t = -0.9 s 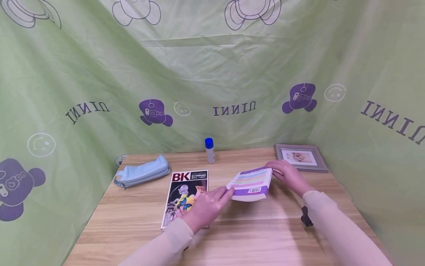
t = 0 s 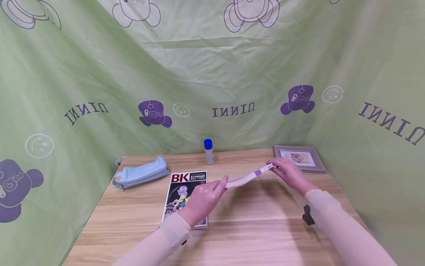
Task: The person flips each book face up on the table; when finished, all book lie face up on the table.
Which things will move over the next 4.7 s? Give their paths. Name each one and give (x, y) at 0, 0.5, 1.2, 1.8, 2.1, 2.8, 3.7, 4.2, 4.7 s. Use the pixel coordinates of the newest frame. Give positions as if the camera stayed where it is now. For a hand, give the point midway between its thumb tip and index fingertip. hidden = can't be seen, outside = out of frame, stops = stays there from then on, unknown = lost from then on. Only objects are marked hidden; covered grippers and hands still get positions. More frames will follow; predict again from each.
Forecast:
purple paperback book: (249, 177) (248, 170) (247, 167) (247, 166) (246, 168) (248, 171) (248, 177) (247, 180) (248, 184)
left hand: (227, 184) (226, 179) (221, 170) (222, 167) (221, 168) (221, 169) (223, 171) (221, 175) (223, 179)

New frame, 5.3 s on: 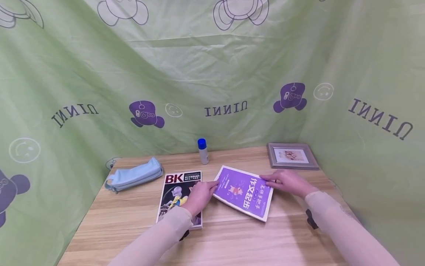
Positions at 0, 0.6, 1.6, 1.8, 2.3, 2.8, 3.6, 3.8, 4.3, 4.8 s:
left hand: (219, 185) (219, 188) (221, 193) (221, 194) (222, 196) (222, 194) (223, 175) stops
right hand: (265, 182) (265, 186) (262, 182) (262, 183) (262, 183) (262, 184) (259, 213) (261, 211) (262, 210) (263, 209)

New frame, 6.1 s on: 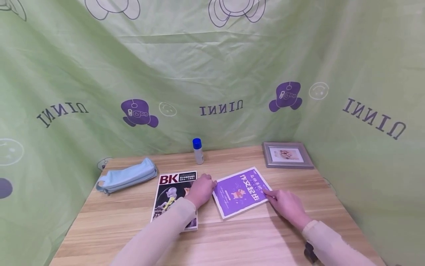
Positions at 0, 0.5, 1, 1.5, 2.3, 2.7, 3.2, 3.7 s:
left hand: (216, 186) (215, 190) (216, 195) (219, 202) (225, 215) (227, 218) (233, 220) (234, 220)
right hand: (266, 195) (266, 191) (264, 188) (263, 184) (260, 179) (257, 177) stops

